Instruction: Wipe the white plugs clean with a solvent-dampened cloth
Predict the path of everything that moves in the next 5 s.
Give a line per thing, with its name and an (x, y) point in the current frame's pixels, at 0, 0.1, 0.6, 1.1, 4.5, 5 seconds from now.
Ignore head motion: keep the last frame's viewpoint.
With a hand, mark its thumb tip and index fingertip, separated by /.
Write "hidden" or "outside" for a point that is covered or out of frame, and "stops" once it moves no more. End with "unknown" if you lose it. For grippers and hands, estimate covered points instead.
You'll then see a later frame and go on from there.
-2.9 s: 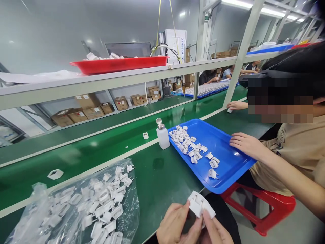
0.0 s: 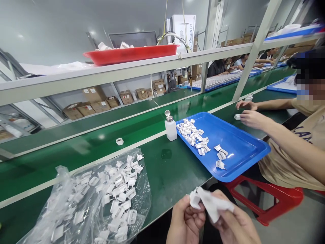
white cloth: (213, 203) (216, 193) (217, 185) (220, 192) hidden hidden
white two-pin plug: (194, 199) (195, 198) (195, 197) (198, 194) hidden hidden
left hand: (191, 194)/(196, 205) (193, 192)/(199, 200) (193, 192)/(200, 199) (203, 197)/(199, 192) (145, 164)/(139, 158) (151, 163)/(151, 162)
right hand: (218, 207)/(204, 197) (217, 200)/(208, 193) (221, 191)/(213, 185) (221, 196)/(215, 186) unknown

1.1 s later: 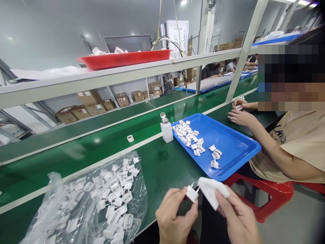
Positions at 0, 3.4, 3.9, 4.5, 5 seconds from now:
white cloth: (213, 191) hidden hidden (189, 160) (193, 144)
solvent bottle with metal cap: (167, 131) (167, 131) (167, 131) (165, 129) (175, 129)
left hand: (197, 196)/(193, 191) (141, 167)/(135, 161) (147, 165)/(148, 165) (171, 130)/(163, 128) (175, 132)/(173, 125)

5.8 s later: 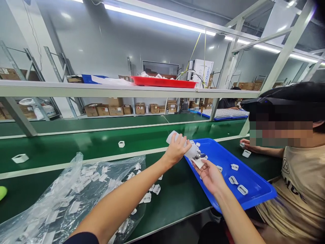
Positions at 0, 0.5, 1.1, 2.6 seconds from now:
left hand: (184, 146)/(190, 143) (181, 146)/(189, 143) (182, 152)/(187, 145) (174, 182)/(176, 188)

